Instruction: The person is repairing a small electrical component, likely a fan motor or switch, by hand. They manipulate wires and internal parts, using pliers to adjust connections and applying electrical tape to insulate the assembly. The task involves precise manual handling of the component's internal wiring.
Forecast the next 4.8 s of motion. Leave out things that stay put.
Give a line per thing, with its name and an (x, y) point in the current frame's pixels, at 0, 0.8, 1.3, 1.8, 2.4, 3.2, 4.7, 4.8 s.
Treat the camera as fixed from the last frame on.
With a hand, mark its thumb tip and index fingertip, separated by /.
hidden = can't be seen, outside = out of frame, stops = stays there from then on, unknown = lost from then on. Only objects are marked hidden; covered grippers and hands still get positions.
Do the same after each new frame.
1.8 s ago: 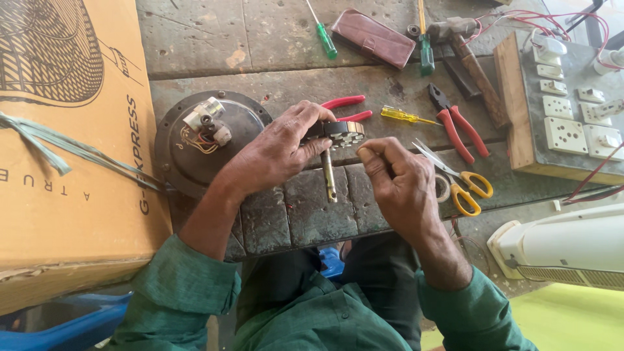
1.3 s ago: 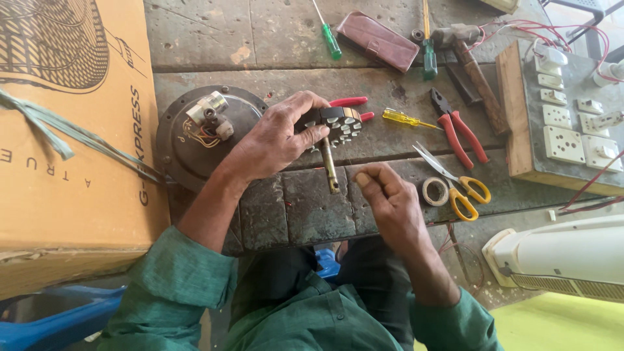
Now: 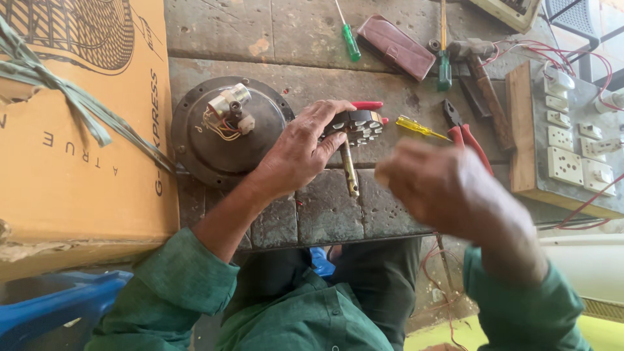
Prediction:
black fan motor stator with metal shaft: (349, 126) (356, 128) (357, 131) (353, 130) (356, 136) (357, 139) (357, 134) (356, 134)
left hand: (346, 138)/(354, 106) (348, 144)/(363, 143) (363, 159)/(351, 148) (360, 150)/(334, 125) (364, 145)/(348, 110) (369, 155)/(351, 127) (367, 146)/(363, 117) (368, 149)/(360, 117)
right hand: (391, 176)/(390, 178) (401, 130)/(401, 128) (377, 102)/(376, 98) (372, 102)/(365, 104) (377, 91)/(369, 95) (387, 81)/(377, 85) (366, 77)/(362, 79) (365, 76)/(362, 77)

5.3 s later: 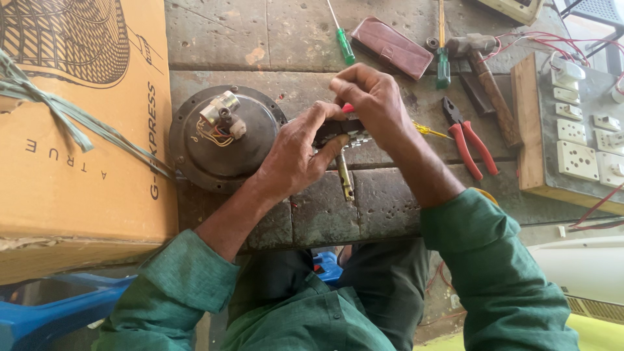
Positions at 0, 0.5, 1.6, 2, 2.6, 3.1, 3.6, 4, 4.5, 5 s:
black fan motor stator with metal shaft: (340, 132) (345, 128) (344, 131) (344, 132) (347, 134) (358, 154) (356, 201) (349, 199) (351, 197) (352, 194)
left hand: (347, 142)/(341, 114) (346, 138)/(341, 113) (343, 144)/(338, 118) (343, 143)/(336, 121) (349, 147)/(344, 119) (357, 166)/(356, 139) (356, 214)/(357, 186) (352, 216)/(350, 185) (354, 210)/(351, 184) (354, 208)/(348, 183)
right hand: (339, 80)/(336, 84) (336, 96)/(336, 100) (342, 115)/(338, 117) (352, 113)/(349, 111) (351, 106)/(352, 102) (366, 114)/(368, 111) (389, 149)/(389, 143) (383, 132)/(383, 124) (410, 209)/(411, 203) (378, 258)/(379, 250)

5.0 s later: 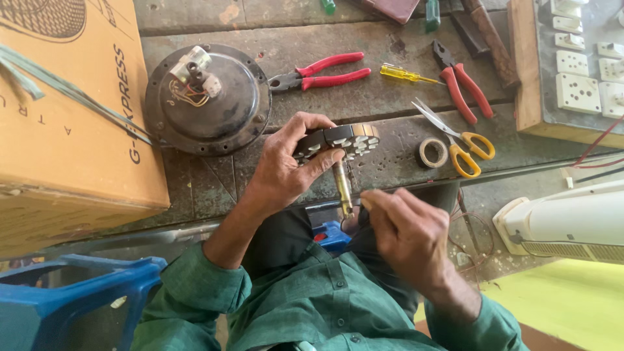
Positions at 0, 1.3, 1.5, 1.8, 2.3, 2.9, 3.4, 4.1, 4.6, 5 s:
black fan motor stator with metal shaft: (337, 141) (326, 149) (326, 145) (326, 144) (332, 143) (335, 147) (339, 145) (337, 142) stops
right hand: (369, 203)/(369, 194) (340, 141)/(335, 129) (343, 134)/(335, 124) (343, 131)/(336, 122) (342, 117)/(336, 119) (332, 110)/(331, 100) (334, 100)/(336, 95) (381, 137)/(382, 131) (371, 153)/(373, 142) (370, 202)/(359, 192)

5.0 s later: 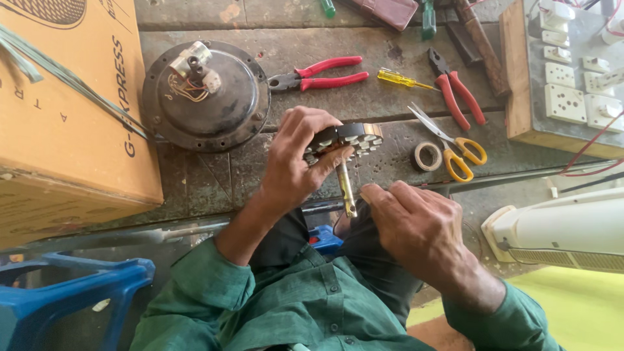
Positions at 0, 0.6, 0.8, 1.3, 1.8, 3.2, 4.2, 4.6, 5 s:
left hand: (349, 151)/(335, 124) (338, 157)/(350, 154) (343, 163)/(346, 160) (349, 170)/(343, 157) (347, 168)/(342, 153) (345, 162)/(340, 129) (347, 157)/(339, 129) (347, 158)/(341, 130) (346, 162)/(349, 132)
right hand: (374, 202)/(365, 192) (371, 221)/(351, 199) (368, 211)/(353, 198) (339, 127)/(341, 118) (340, 120)/(339, 114) (344, 104)/(349, 103) (382, 156)/(387, 150) (394, 143)/(399, 137) (385, 154)/(390, 146)

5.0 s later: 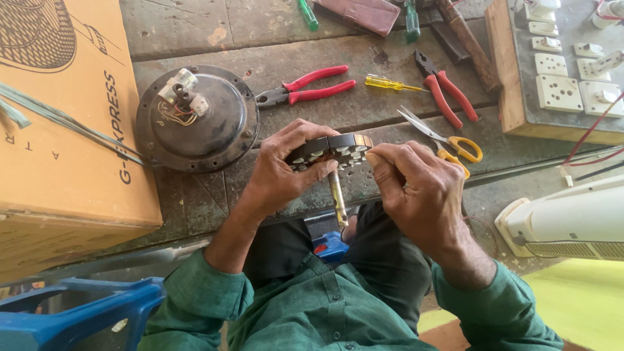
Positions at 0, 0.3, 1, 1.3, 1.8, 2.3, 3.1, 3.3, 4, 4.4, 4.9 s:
left hand: (336, 167)/(336, 137) (334, 165)/(337, 137) (336, 165)/(337, 137) (337, 164)/(336, 134) (329, 157)/(327, 143) (336, 182)/(336, 170) (339, 175)/(331, 163) (339, 173)/(332, 161) (332, 166)/(311, 170) (334, 163)/(308, 126) (336, 165)/(334, 131)
right hand: (371, 157)/(376, 149) (368, 163)/(374, 154) (361, 180)/(364, 171) (356, 209)/(358, 201) (352, 245)/(349, 232) (352, 143)/(356, 137) (331, 122)/(330, 123) (328, 124)/(327, 126) (324, 121)/(324, 122) (325, 118)/(326, 113) (360, 84)/(362, 83)

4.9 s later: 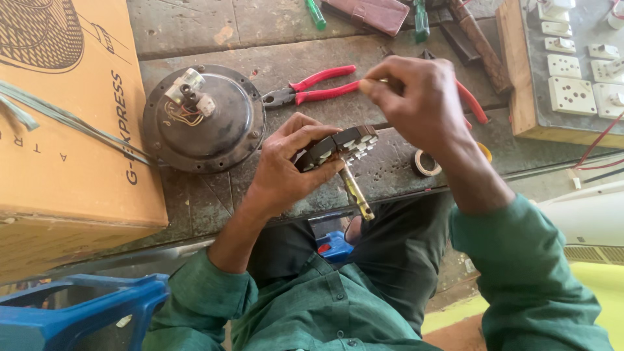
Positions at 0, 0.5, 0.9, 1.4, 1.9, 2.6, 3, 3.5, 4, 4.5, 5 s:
left hand: (342, 165)/(340, 131) (343, 167)/(342, 139) (344, 169)/(328, 141) (331, 167)/(346, 166) (338, 179)/(335, 169) (339, 174)/(326, 171) (337, 168)/(313, 174) (344, 166)/(333, 116) (340, 163)/(336, 134) stops
right hand: (367, 83)/(369, 82) (382, 163)/(386, 159) (373, 216)/(370, 204) (368, 255)/(349, 239) (343, 119)/(342, 116) (326, 124)/(327, 125) (331, 112)/(334, 114) (343, 84)/(346, 86) (388, 144)/(393, 143) (380, 150)/(385, 144) (371, 165)/(377, 157)

